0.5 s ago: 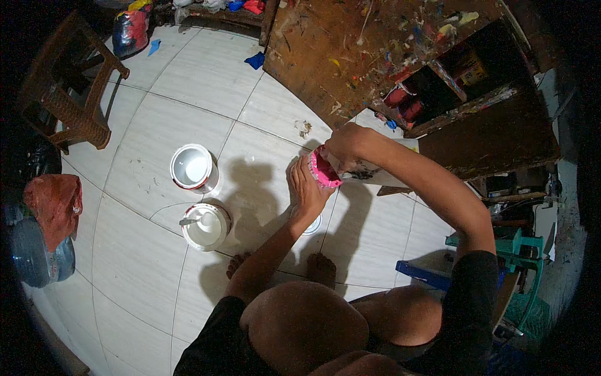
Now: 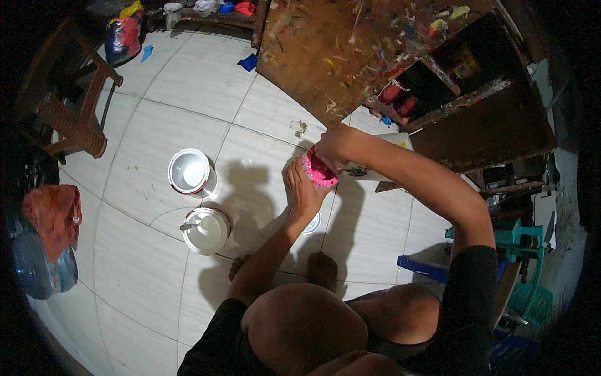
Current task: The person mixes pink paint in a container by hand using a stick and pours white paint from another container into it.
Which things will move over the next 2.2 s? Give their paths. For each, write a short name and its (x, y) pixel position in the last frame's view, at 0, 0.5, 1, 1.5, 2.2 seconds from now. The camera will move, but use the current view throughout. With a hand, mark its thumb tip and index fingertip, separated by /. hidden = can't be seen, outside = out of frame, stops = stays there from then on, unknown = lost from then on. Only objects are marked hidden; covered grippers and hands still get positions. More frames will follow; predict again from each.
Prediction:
stained translucent plastic jug: (373, 164) (373, 165) (372, 164) (373, 163) (360, 173)
right hand: (342, 172)/(329, 155) (340, 170)/(329, 156) (340, 172)/(330, 158) (339, 174)/(331, 158) (363, 175)/(365, 151)

